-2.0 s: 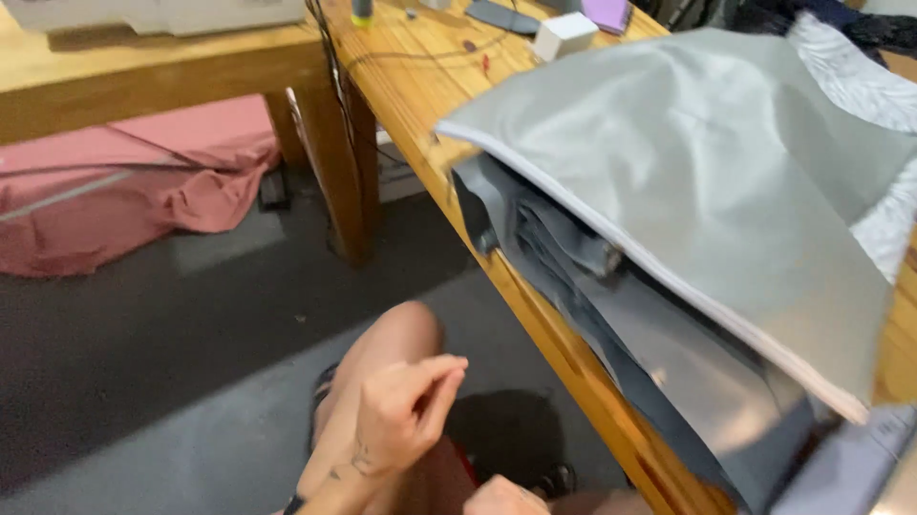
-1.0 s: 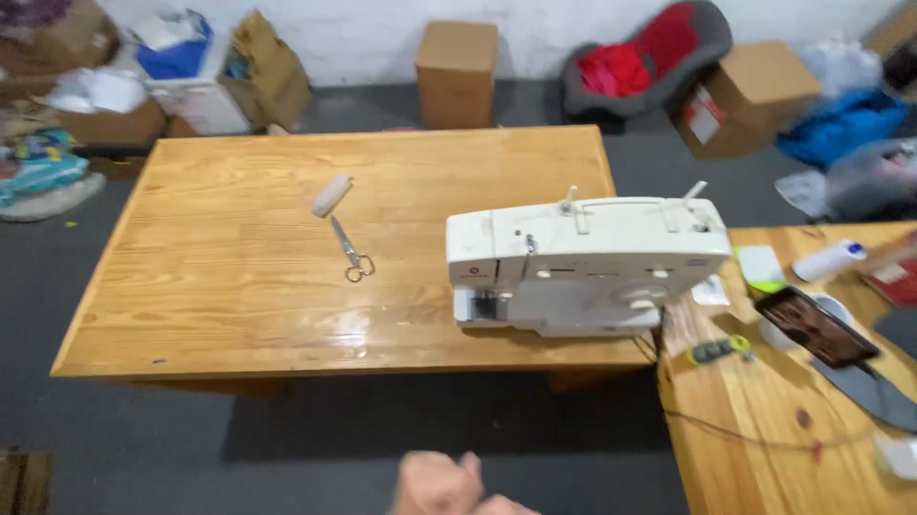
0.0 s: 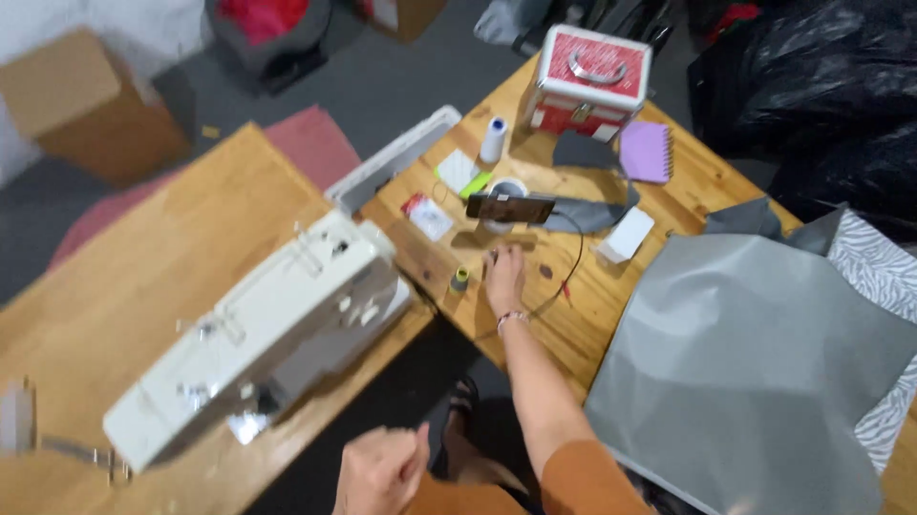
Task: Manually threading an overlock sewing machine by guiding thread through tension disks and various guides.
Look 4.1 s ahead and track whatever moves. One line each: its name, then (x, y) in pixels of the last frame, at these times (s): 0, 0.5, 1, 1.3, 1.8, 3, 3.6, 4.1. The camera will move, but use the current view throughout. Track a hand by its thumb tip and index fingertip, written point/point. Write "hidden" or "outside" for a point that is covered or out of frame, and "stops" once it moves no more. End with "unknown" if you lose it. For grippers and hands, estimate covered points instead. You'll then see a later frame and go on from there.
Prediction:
small metal bobbin of grey thread: (491, 257) (543, 375) outside outside outside outside outside outside
left hand: (426, 430)/(392, 472) (485, 422)/(482, 413) outside outside outside outside outside outside
right hand: (487, 253)/(491, 253) (533, 373)/(538, 368) outside outside outside outside outside outside

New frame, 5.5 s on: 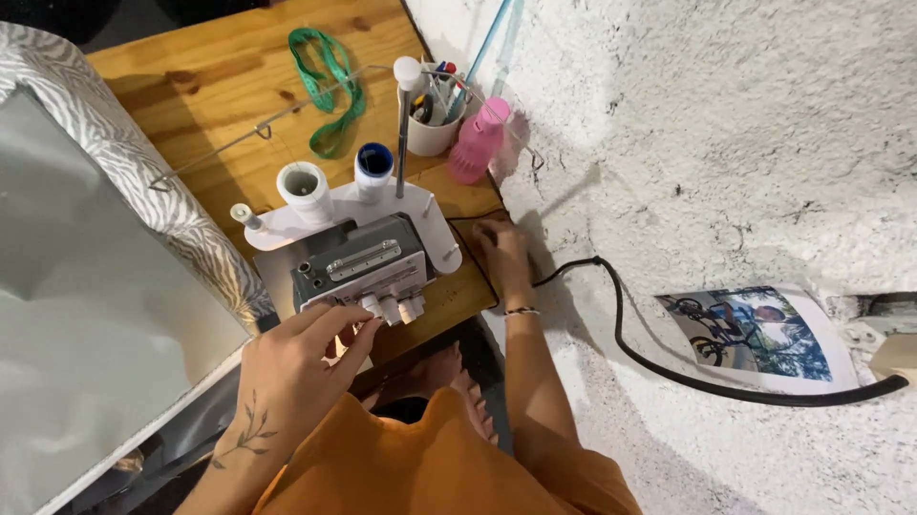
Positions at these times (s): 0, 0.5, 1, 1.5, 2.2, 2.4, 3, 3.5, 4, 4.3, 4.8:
small metal bobbin of grey thread: hidden (496, 235) (487, 225) (427, 194) (430, 204) stops
thin strand of sewing thread: hidden hidden hidden hidden (489, 269) (477, 262) (518, 278) (508, 241) (487, 179) (491, 140) (474, 127)
left hand: (370, 323)/(368, 323) (405, 323)/(406, 310) (484, 308)/(511, 329) (443, 272)/(481, 275) (468, 241)/(508, 239) (471, 239)/(508, 233) (499, 284)/(509, 256) (502, 242)/(508, 239) (453, 163)/(463, 153) (458, 127)/(446, 99) (430, 129)/(451, 123)
right hand: (474, 228)/(474, 224) (485, 243)/(492, 235) (493, 236)/(488, 223) (427, 185)/(426, 183) (482, 273)/(494, 266) (474, 261)/(478, 259) (522, 287)/(521, 282) (511, 250)/(512, 228) (525, 187)/(517, 190) (519, 160)/(521, 150) (508, 116)/(494, 113)

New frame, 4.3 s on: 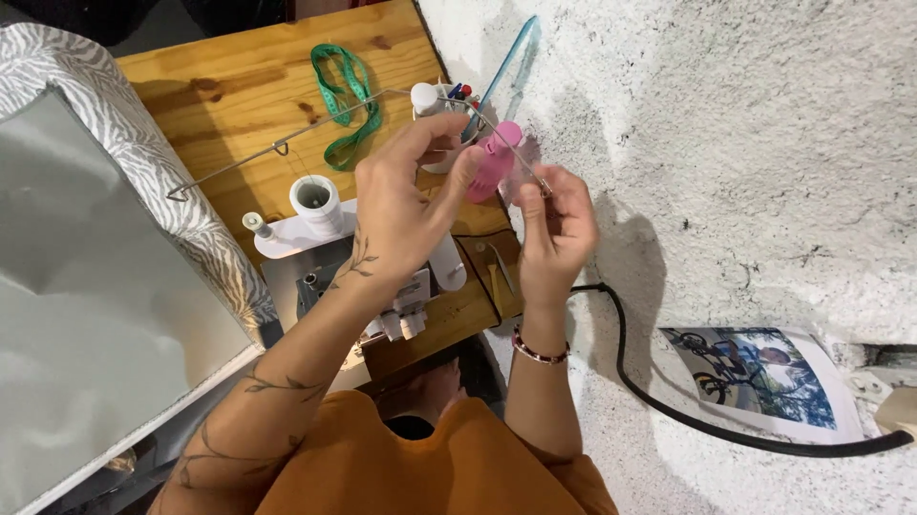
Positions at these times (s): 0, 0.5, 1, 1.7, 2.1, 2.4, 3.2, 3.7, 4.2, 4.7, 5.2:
thin strand of sewing thread: (504, 164) (488, 152) (596, 129) (513, 139) (482, 144) (454, 139) (475, 124) (480, 125) (465, 187) (464, 183) (431, 175)
left hand: (472, 151)/(463, 124) (446, 154)/(466, 149) (578, 120)/(558, 133) (475, 165)/(468, 131) (441, 153)/(450, 156) (385, 148)/(407, 152) (464, 132)/(459, 115) (480, 131)/(478, 124) (457, 167)/(459, 170) (430, 181)/(434, 180) (415, 174)/(431, 181)
right hand: (531, 186)/(533, 176) (522, 142)/(508, 138) (603, 134)/(594, 126) (543, 146)/(539, 136) (522, 138)/(515, 128) (503, 124)/(498, 114) (491, 120)/(484, 113) (490, 121)/(482, 113) (487, 215)/(484, 211) (507, 205)/(511, 197) (514, 255)/(511, 250)

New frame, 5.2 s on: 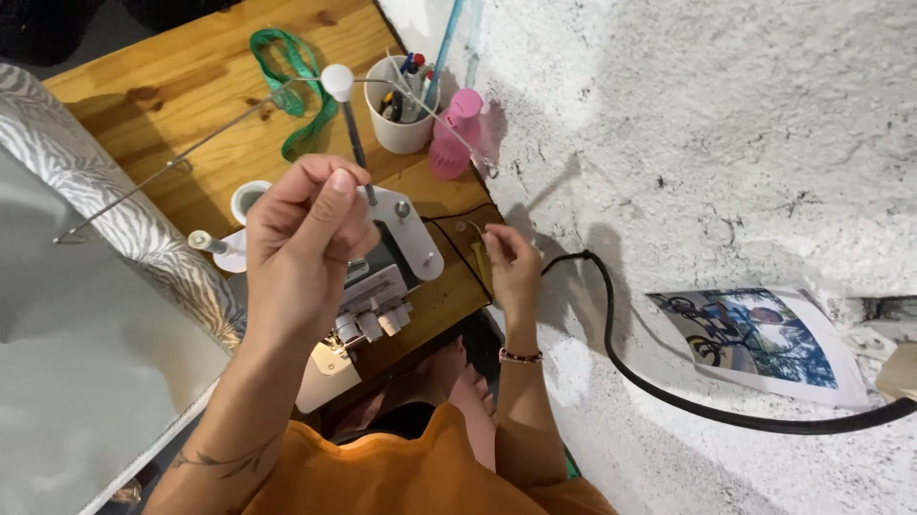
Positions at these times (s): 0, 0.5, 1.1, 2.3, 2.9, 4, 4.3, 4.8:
thin strand of sewing thread: (361, 173) (398, 184) (399, 204) (373, 132) (389, 126) (413, 107) (442, 127) (423, 155)
left hand: (342, 175)/(363, 180) (381, 188)/(400, 190) (390, 203)/(406, 201) (360, 146)/(364, 131) (376, 139)/(373, 121) (397, 119)/(401, 116) (364, 137)/(377, 140) (413, 173)/(417, 143)
right hand: (491, 234)/(488, 229) (488, 230)/(487, 235) (466, 219)/(469, 225) (457, 105)/(453, 90) (441, 93)/(452, 86) (424, 100)/(434, 87) (540, 140)/(537, 126) (428, 146)/(431, 144)

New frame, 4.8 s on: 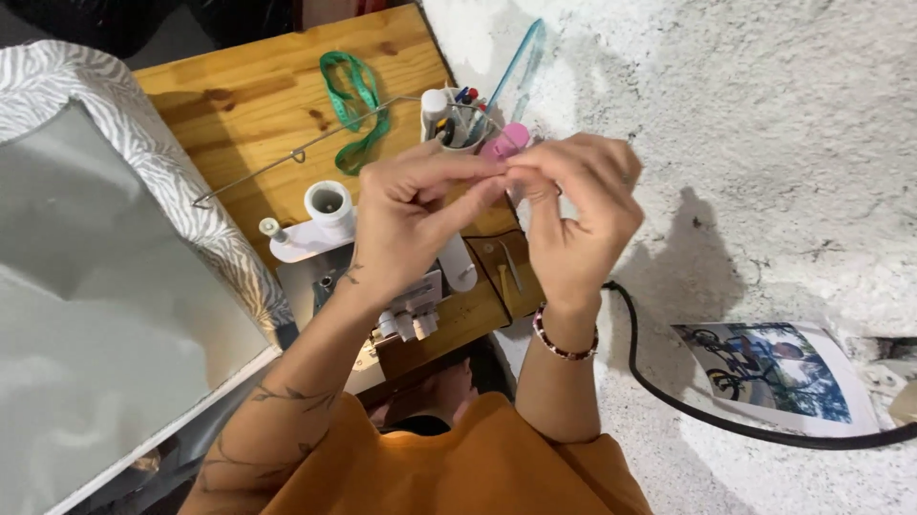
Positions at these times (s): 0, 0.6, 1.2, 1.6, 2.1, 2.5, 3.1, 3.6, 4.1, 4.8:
thin strand of sewing thread: (507, 169) (516, 169) (540, 166) (535, 169) (533, 181) (519, 191) (501, 188) (506, 209) (490, 220) (531, 213)
left hand: (498, 183)/(504, 158) (489, 147)/(498, 97) (531, 164)/(536, 113) (529, 169)/(532, 131) (524, 181)/(531, 148) (517, 184)/(521, 143) (495, 186)/(520, 158) (486, 223)/(497, 227) (483, 196)/(504, 212) (498, 196)/(511, 201)
right hand: (514, 162)/(514, 160) (530, 164)/(527, 168) (555, 165)/(550, 167) (592, 187)/(564, 166) (539, 180)/(545, 180) (561, 181)/(562, 165) (508, 176)/(506, 184) (536, 179)/(528, 189) (495, 216)/(497, 219) (572, 225)/(582, 223)

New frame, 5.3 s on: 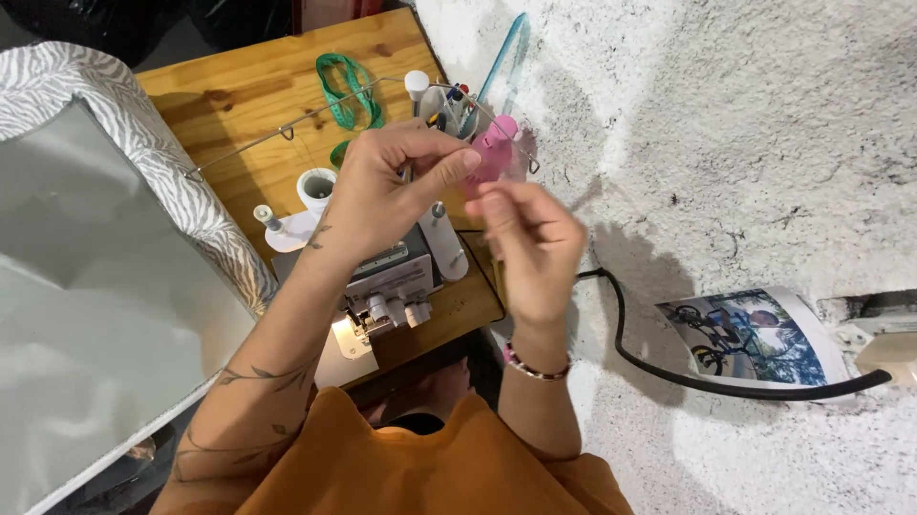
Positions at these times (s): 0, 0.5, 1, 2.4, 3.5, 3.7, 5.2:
thin strand of sewing thread: (476, 177) (527, 168) (514, 180) (464, 246) (467, 209) (467, 210) (454, 217)
left hand: (473, 153)/(481, 161) (470, 154)/(476, 171) (452, 153)/(463, 166) (463, 254)/(478, 229) (468, 200)/(470, 214) (468, 202)/(464, 208) (447, 214)/(448, 229)
right hand: (490, 200)/(477, 192) (611, 194)/(597, 179) (584, 212)/(599, 205) (465, 247)/(504, 261) (467, 219)/(475, 212) (465, 220)/(471, 209) (447, 235)/(466, 217)

